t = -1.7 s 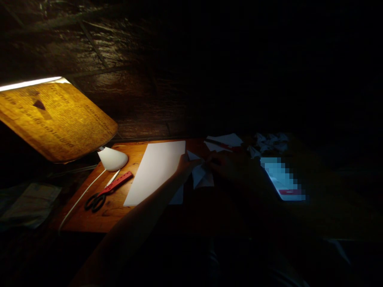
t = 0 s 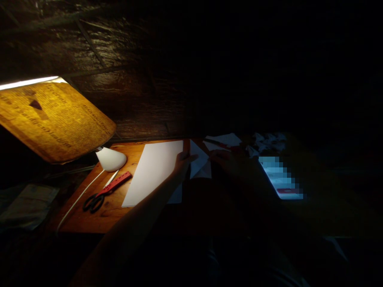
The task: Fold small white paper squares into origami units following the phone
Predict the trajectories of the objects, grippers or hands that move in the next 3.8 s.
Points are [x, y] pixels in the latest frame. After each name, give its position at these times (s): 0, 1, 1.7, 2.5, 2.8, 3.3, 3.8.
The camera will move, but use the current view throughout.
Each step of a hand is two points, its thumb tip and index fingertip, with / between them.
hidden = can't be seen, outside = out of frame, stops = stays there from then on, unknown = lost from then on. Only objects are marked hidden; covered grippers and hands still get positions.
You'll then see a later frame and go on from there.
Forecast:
creased white origami paper: [200, 162] [201, 169] [203, 170] [203, 170] [203, 164] [207, 170] [203, 171]
left hand: [199, 156]/[197, 155] [205, 163]/[200, 162] [199, 154]/[193, 158] [193, 150]/[188, 154] [197, 152]/[201, 152] [201, 155]/[200, 154] [204, 158]/[202, 161]
right hand: [212, 157]/[212, 161] [205, 163]/[209, 167] [205, 164]/[211, 167] [207, 162]/[209, 167] stops

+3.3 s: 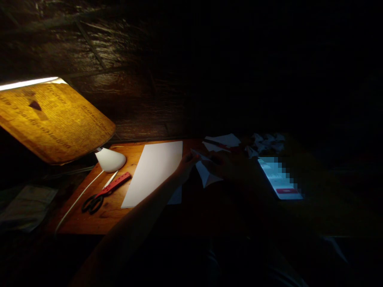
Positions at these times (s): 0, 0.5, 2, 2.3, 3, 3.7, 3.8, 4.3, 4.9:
creased white origami paper: [206, 171] [203, 172] [202, 165] [205, 169] [208, 167] [209, 165] [209, 165] [207, 167] [209, 162]
left hand: [201, 156]/[200, 155] [204, 159]/[202, 161] [204, 162]/[199, 157] [204, 164]/[199, 157] [207, 162]/[203, 163] [207, 161]/[202, 166] [206, 161]/[199, 167] [206, 162]/[199, 168] [203, 159]/[199, 166]
right hand: [206, 162]/[210, 162] [207, 160]/[208, 161] [208, 159]/[208, 162] [208, 163]/[209, 164] [210, 159]/[210, 160] [211, 159]/[211, 160] [210, 158]/[211, 160] [208, 161]/[214, 166] [208, 154]/[220, 163]

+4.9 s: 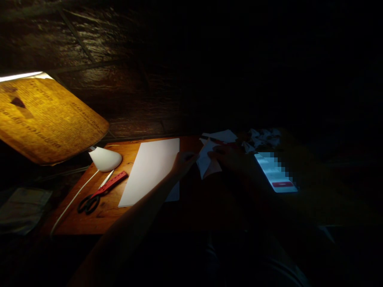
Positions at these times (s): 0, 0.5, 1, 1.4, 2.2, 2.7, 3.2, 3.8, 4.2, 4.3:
creased white origami paper: [206, 159] [206, 159] [206, 159] [206, 159] [205, 160] [203, 171] stops
right hand: [205, 150]/[217, 159] [207, 151]/[216, 160] [210, 152]/[213, 159] [211, 150]/[209, 155] [210, 153]/[212, 157] [206, 165]/[205, 166] [206, 165]/[204, 166] [205, 167]/[205, 167] stops

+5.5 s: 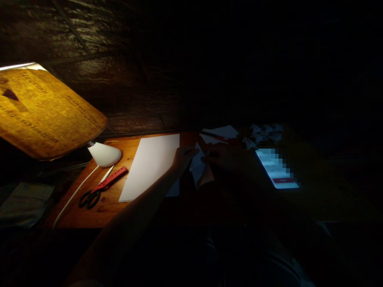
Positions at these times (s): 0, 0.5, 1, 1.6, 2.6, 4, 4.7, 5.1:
creased white origami paper: [200, 167] [201, 164] [202, 173] [202, 173] [203, 164] [206, 156] [207, 155] [205, 160]
left hand: [201, 150]/[192, 158] [201, 149]/[192, 159] [209, 160]/[198, 166] [208, 160]/[200, 166] [203, 152]/[199, 159] [200, 150]/[197, 158] [197, 153]/[194, 156] [202, 153]/[198, 156]
right hand: [202, 159]/[208, 162] [203, 158]/[209, 160] [204, 151]/[208, 157] [202, 154]/[206, 158] [202, 154]/[210, 158] [206, 147]/[216, 153] [207, 146]/[216, 151] [202, 151]/[213, 156]

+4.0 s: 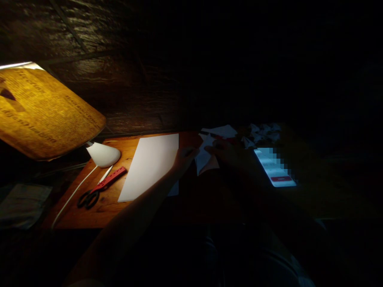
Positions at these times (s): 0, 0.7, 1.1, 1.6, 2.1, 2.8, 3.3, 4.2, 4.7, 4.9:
creased white origami paper: [205, 155] [206, 154] [204, 159] [203, 167] [202, 168] [204, 168] [203, 167] stops
left hand: [199, 150]/[196, 157] [197, 152]/[193, 156] [201, 153]/[198, 155] [203, 158]/[198, 161] [202, 157]/[198, 160] [202, 158]/[197, 161] [201, 157]/[196, 160] [199, 153]/[195, 157] stops
right hand: [205, 147]/[215, 152] [206, 146]/[215, 150] [202, 150]/[212, 156] [201, 153]/[207, 156] [203, 155]/[206, 156] [204, 151]/[206, 154] [206, 148]/[208, 151] [201, 155]/[209, 157] [198, 161]/[205, 161] [196, 160]/[205, 162]

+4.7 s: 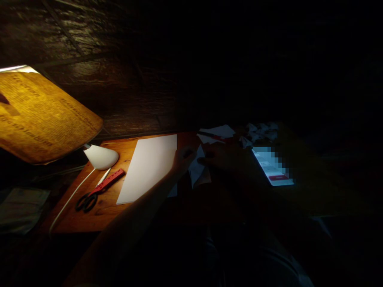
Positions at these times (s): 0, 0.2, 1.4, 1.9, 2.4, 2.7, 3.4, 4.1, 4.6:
creased white origami paper: [199, 167] [199, 167] [199, 165] [200, 161] [200, 159] [201, 158] [203, 154] [200, 154] [199, 164]
left hand: [197, 154]/[195, 156] [197, 153]/[195, 155] [197, 151]/[196, 154] [199, 151]/[198, 155] [197, 151]/[196, 154] [195, 151]/[195, 154] [195, 150]/[194, 154] [191, 148]/[190, 152] [198, 154]/[195, 157]
right hand: [196, 162]/[203, 162] [194, 161]/[203, 163] [196, 160]/[204, 162] [200, 154]/[207, 157] [201, 153]/[205, 155] [201, 152]/[207, 155] [205, 148]/[212, 153] [203, 148]/[212, 154] [200, 153]/[204, 155]

